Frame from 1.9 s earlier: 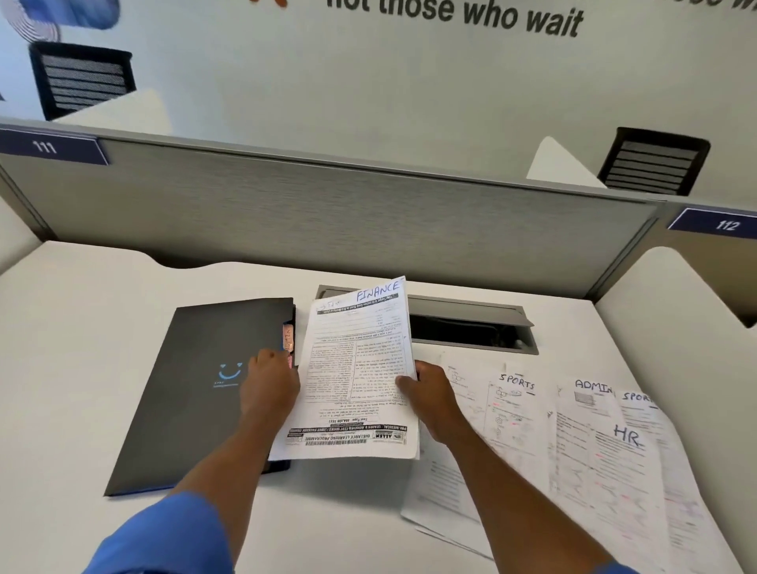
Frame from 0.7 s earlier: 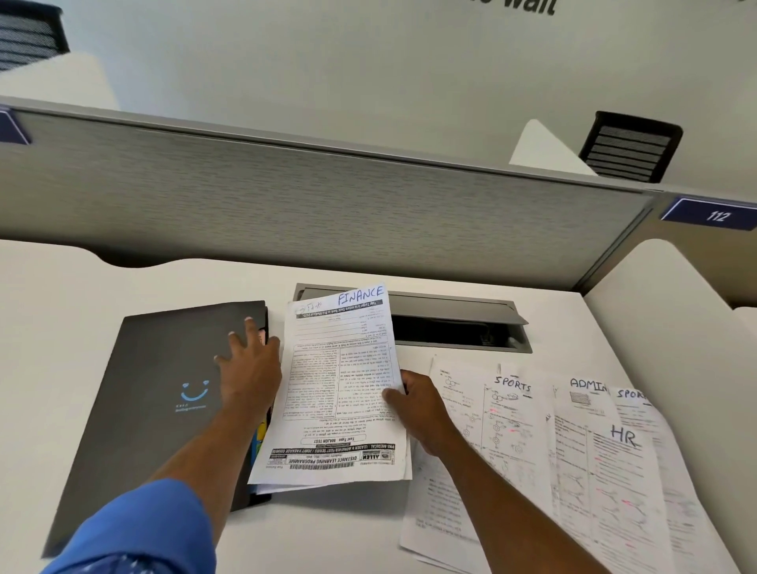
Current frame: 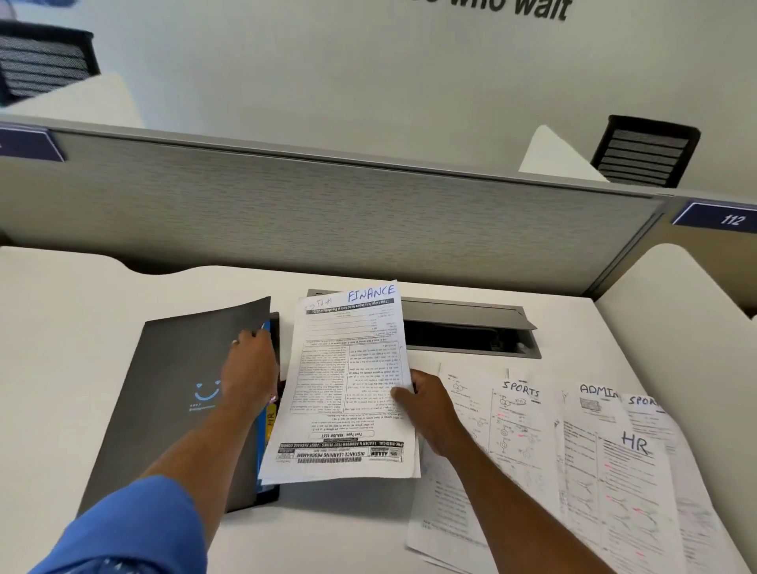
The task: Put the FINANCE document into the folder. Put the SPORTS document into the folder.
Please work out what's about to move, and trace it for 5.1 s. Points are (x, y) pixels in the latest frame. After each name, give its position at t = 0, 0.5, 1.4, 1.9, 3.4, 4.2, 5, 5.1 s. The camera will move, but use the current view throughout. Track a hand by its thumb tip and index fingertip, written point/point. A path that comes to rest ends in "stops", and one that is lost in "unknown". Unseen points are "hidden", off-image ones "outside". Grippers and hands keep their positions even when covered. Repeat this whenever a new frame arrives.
black expanding folder with smiley logo: (189, 408) (195, 410) (236, 449) (256, 436) (243, 461) stops
FINANCE document: (348, 386) (324, 337) (303, 392) (299, 405) hidden hidden hidden hidden
SPORTS document with diagrams: (497, 438) (497, 438) (497, 438) (497, 438) (497, 438) (501, 466) (501, 366) (498, 367)
left hand: (262, 359)/(262, 345) (216, 325)/(223, 322) (238, 336)/(244, 326) (272, 334)/(266, 318) (439, 436)/(412, 401) (469, 459)/(431, 437) (442, 379)/(446, 372) (439, 386)/(443, 380)
right hand: (395, 391)/(385, 380) (386, 339)/(370, 328) (330, 375)/(328, 363) (311, 402)/(311, 382) (511, 441)/(525, 433) (549, 453)/(550, 443) (559, 378)/(556, 358) (552, 382)/(552, 364)

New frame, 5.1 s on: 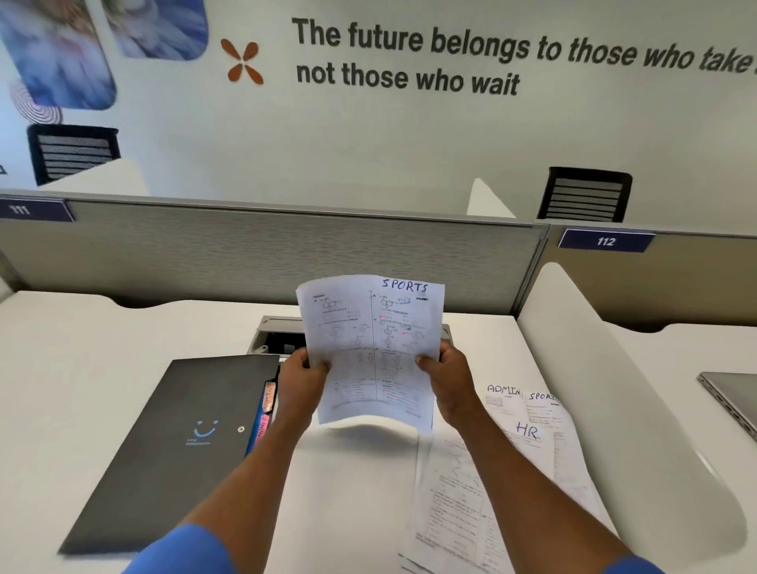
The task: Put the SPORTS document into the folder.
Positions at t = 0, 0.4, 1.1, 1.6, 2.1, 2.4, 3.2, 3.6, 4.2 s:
black expanding folder with smiley logo: (183, 446) (183, 446) (183, 446) (183, 446) (183, 446) (183, 446) (184, 424) (180, 417) (182, 426)
SPORTS document with diagrams: (374, 352) (374, 370) (326, 403) (311, 419) (315, 422) (319, 420) (300, 395) (269, 394) (262, 403)
left hand: (327, 368)/(331, 363) (327, 382)/(333, 378) (250, 425)/(267, 423) (257, 475)/(245, 445) (254, 466)/(262, 434) (252, 463)/(254, 450) (227, 409)/(237, 388) (220, 401)/(227, 376) (229, 407)/(234, 384)
right hand: (416, 362)/(411, 346) (411, 389)/(407, 377) (376, 409)/(364, 398) (361, 421)/(349, 409) (363, 423)/(351, 412) (368, 421)/(356, 409) (352, 396)/(340, 383) (319, 385)/(308, 373) (306, 386)/(303, 377)

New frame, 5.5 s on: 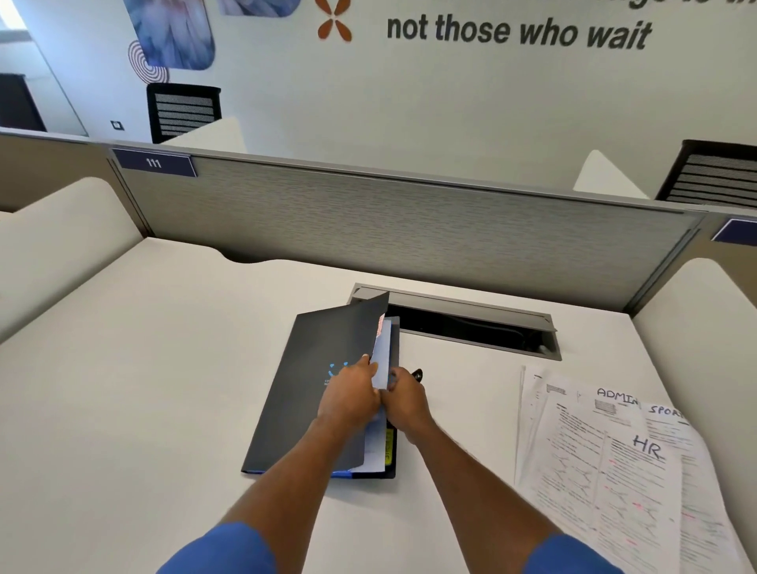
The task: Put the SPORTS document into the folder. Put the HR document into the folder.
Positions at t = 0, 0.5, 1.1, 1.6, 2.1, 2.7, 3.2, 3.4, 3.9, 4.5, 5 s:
HR document: (601, 488) (601, 488) (606, 520) (598, 506) (587, 480) (545, 372) (513, 382) (495, 382) (457, 394) stops
left hand: (373, 387)/(374, 362) (429, 412)/(424, 392) (552, 473)/(512, 440) (547, 480)/(518, 440) (530, 462)/(528, 442) (479, 382)/(491, 370) (464, 381)/(472, 375) (430, 380)/(445, 373) (385, 407)/(383, 387) (385, 397)/(382, 392) (384, 397)/(394, 379)
right hand: (379, 390)/(384, 374) (479, 403)/(479, 391) (643, 504)/(673, 507) (642, 497)/(665, 497) (629, 471)/(625, 459) (579, 384)/(579, 365) (548, 408)/(540, 392) (533, 407)/(523, 388) (496, 414)/(489, 400) stops

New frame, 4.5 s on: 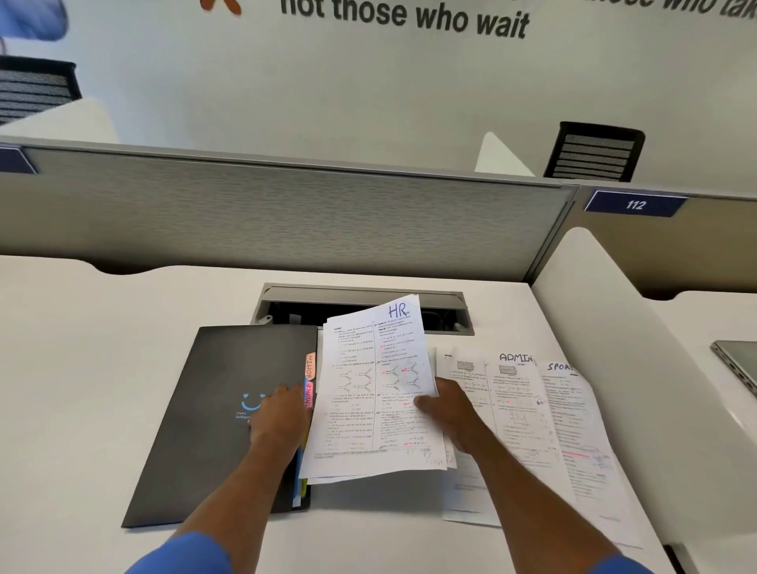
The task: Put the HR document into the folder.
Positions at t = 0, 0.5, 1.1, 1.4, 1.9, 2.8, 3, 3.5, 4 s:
black expanding folder with smiley logo: (229, 419) (229, 419) (223, 411) (219, 405) (221, 408) (225, 411) (231, 412) stops
HR document: (375, 391) (378, 389) (359, 380) (339, 388) (324, 391) (307, 401) (303, 410) (307, 426) hidden
left hand: (304, 403)/(301, 398) (303, 404)/(313, 382) (276, 380)/(283, 349) (272, 372)/(273, 344) (272, 379)/(277, 347) (281, 378)/(283, 348) (282, 380)/(287, 348) (295, 397)/(304, 367) (396, 385)/(388, 361)
right hand: (417, 403)/(409, 391) (419, 401)/(411, 389) (401, 386)/(395, 372) (379, 386)/(371, 372) (361, 382)/(351, 370) (330, 400)/(328, 398) (316, 410)/(313, 410) (338, 397)/(333, 395) (426, 386)/(434, 378)

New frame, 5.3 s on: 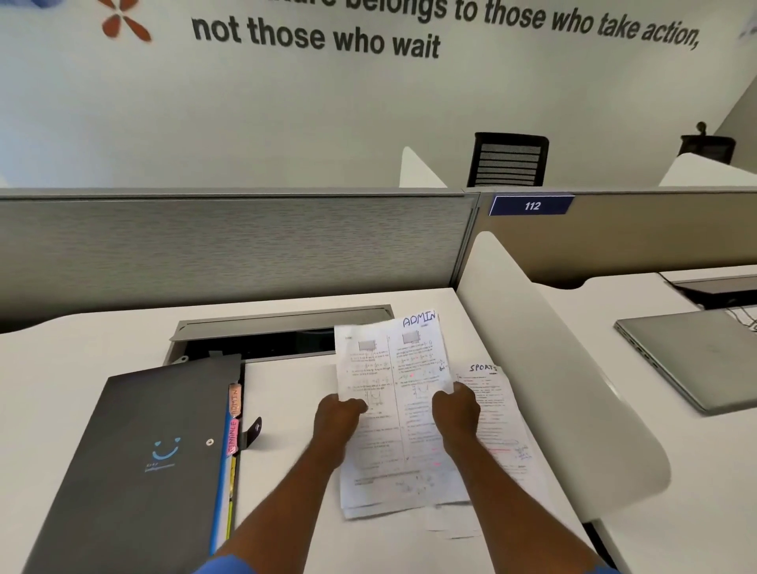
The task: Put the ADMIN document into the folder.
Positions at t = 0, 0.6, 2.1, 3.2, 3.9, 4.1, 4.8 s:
black expanding folder with smiley logo: (144, 467) (144, 467) (144, 467) (131, 469) (173, 456) (184, 451) (193, 450)
ADMIN document: (396, 411) (338, 399) (302, 406) (242, 420) (253, 424) (257, 427) (262, 428)
left hand: (364, 408)/(367, 401) (291, 396)/(297, 390) (219, 457)/(199, 448) (185, 425)/(184, 444) (222, 411)/(226, 423) (232, 409)/(236, 412) (242, 410)/(240, 411)
right hand: (443, 399)/(443, 390) (382, 418)/(374, 403) (343, 416)/(335, 403) (278, 415)/(273, 405) (274, 426)/(267, 426) (259, 428)/(258, 416) (278, 432)/(269, 425)

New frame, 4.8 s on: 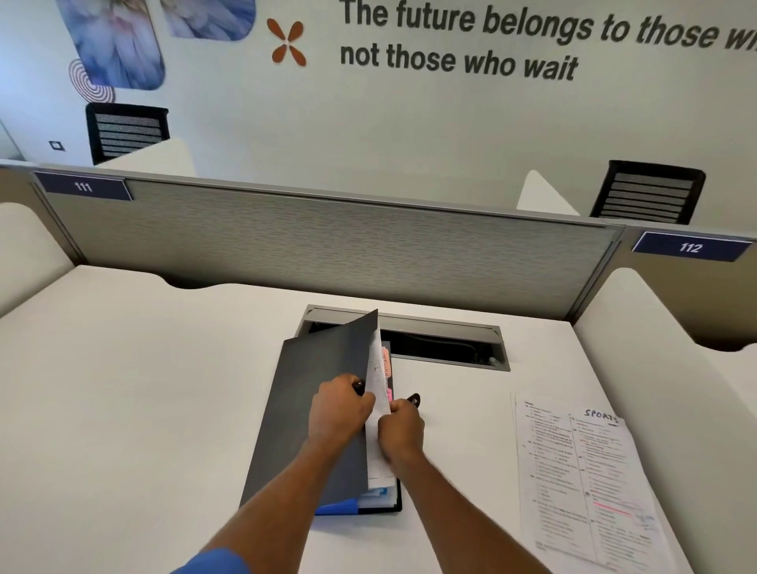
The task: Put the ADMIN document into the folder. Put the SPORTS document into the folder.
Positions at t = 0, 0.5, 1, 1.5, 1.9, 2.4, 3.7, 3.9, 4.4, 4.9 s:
SPORTS document with dense text and pink marks: (584, 485) (584, 485) (584, 485) (584, 485) (589, 496) (563, 484) (479, 414) (471, 416) stops
left hand: (366, 393)/(362, 394) (373, 394)/(368, 396) (387, 403)/(377, 404) (454, 413)/(438, 381) (532, 472)/(487, 437) (548, 461)/(521, 445) (400, 439)/(391, 411) (400, 454)/(376, 412) (397, 453)/(378, 417) (389, 445)/(390, 435)
right hand: (390, 421)/(382, 413) (373, 419)/(374, 415) (388, 410)/(391, 394) (491, 412)/(505, 405) (595, 477)/(646, 493) (598, 482)/(620, 490) (522, 440)/(511, 428) (512, 438)/(501, 426) stops

